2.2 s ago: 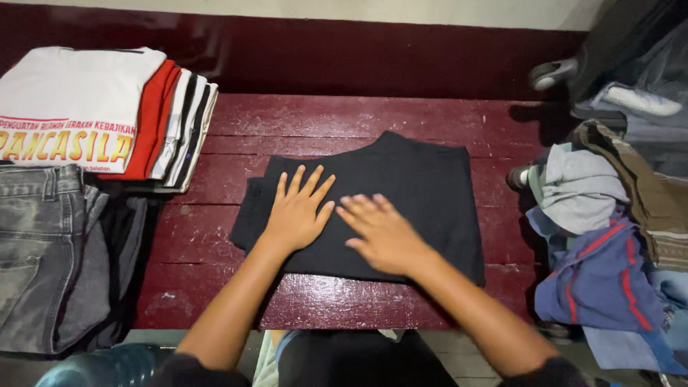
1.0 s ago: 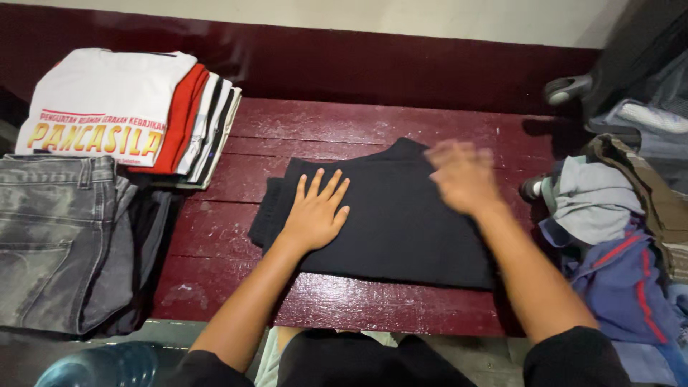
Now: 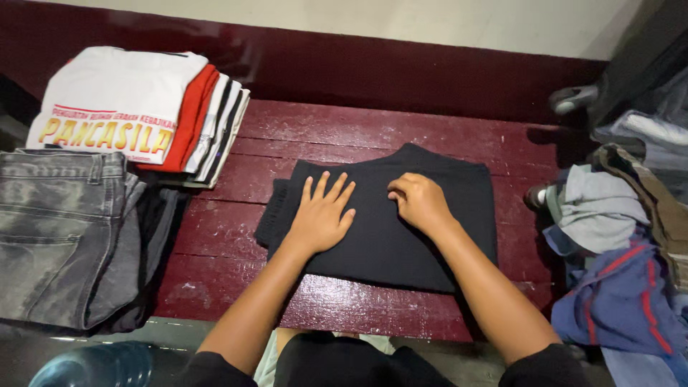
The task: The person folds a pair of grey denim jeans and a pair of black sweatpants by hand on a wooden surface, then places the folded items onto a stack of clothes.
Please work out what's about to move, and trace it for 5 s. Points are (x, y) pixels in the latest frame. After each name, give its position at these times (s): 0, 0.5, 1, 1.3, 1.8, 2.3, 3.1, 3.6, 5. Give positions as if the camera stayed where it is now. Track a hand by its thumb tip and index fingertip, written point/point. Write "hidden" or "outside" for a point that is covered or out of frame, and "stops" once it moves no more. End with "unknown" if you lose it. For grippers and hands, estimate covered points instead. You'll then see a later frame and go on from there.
left hand: (352, 212)/(350, 182) (352, 213)/(352, 183) (353, 213)/(352, 183) (353, 212)/(353, 183) (353, 211)/(352, 182) (354, 212)/(353, 183) (354, 212)/(352, 184) (354, 212)/(352, 184) (361, 199)/(359, 182)
right hand: (394, 192)/(392, 188) (407, 180)/(407, 181) (388, 194)/(390, 183) (389, 191)/(388, 188) (382, 196)/(382, 191) (415, 171)/(410, 175) (449, 184)/(446, 188) (509, 177)/(504, 176) (410, 194)/(415, 163)

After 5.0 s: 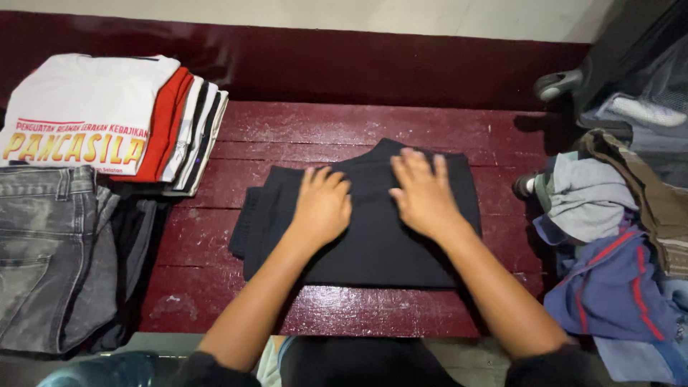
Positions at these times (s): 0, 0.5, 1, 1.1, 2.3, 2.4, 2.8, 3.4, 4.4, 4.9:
black sweatpants: (364, 220) (364, 220) (364, 220) (364, 220) (364, 220) (364, 220) (364, 220) (364, 220) (349, 227) (412, 233)
left hand: (347, 201)/(345, 184) (321, 203)/(308, 172) (272, 239)/(247, 210) (264, 239)/(243, 210) (259, 240)/(244, 210) (260, 240)/(245, 210) (260, 239)/(246, 209) (255, 232)/(225, 215) (280, 196)/(275, 148) (380, 186)/(383, 170)
right hand: (397, 195)/(401, 163) (441, 167)/(453, 144) (326, 259)/(314, 222) (368, 241)/(359, 210) (404, 235)/(429, 212) (346, 259)/(355, 224) (449, 229)/(460, 199) (373, 228)/(381, 194) (399, 212)/(381, 196) (516, 273)/(509, 254)

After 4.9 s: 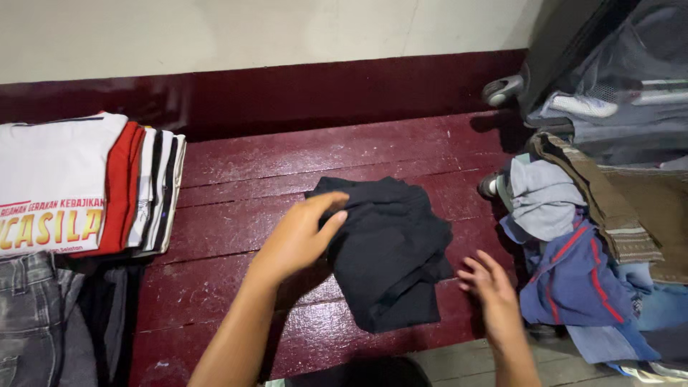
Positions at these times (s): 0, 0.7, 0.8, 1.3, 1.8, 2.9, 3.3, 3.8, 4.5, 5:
black sweatpants: (385, 253) (341, 269) (342, 269) (337, 266) (340, 275) (352, 270) stops
left hand: (344, 217)/(346, 199) (297, 270)/(279, 272) (297, 274)/(279, 265) (299, 274)/(276, 251) (302, 264)/(274, 242) (310, 269)/(306, 236) (335, 302)/(328, 267) (288, 333)/(281, 324) (289, 325)/(290, 319) (344, 265)/(338, 233)
right hand: (487, 271)/(479, 252) (388, 218)/(391, 201) (379, 218)/(381, 206) (396, 255)/(396, 220) (388, 261)/(392, 225) (377, 258)/(363, 231) (346, 312)/(338, 276) (467, 282)/(472, 265) (452, 298)/(453, 292) (362, 278)/(355, 246)

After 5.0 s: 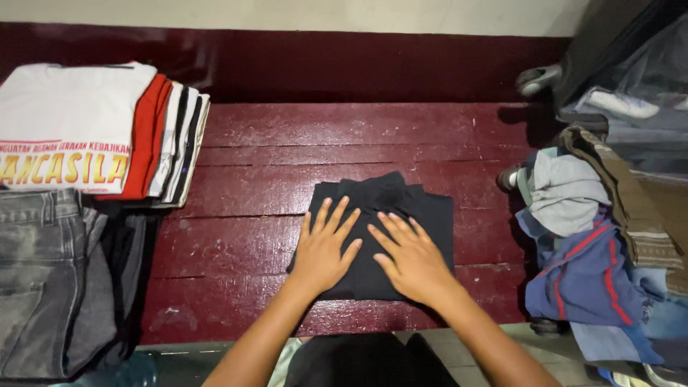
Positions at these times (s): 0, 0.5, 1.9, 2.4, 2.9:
black sweatpants: (376, 240) (376, 240) (376, 240) (364, 251) (203, 323)
left hand: (359, 240)/(356, 207) (349, 248)/(345, 214) (341, 244)/(335, 207) (336, 257)/(310, 233) (226, 275)/(201, 247)
right hand: (375, 254)/(372, 222) (439, 244)/(428, 221) (458, 241)/(458, 213) (424, 241)/(443, 220) (351, 239)/(358, 209)

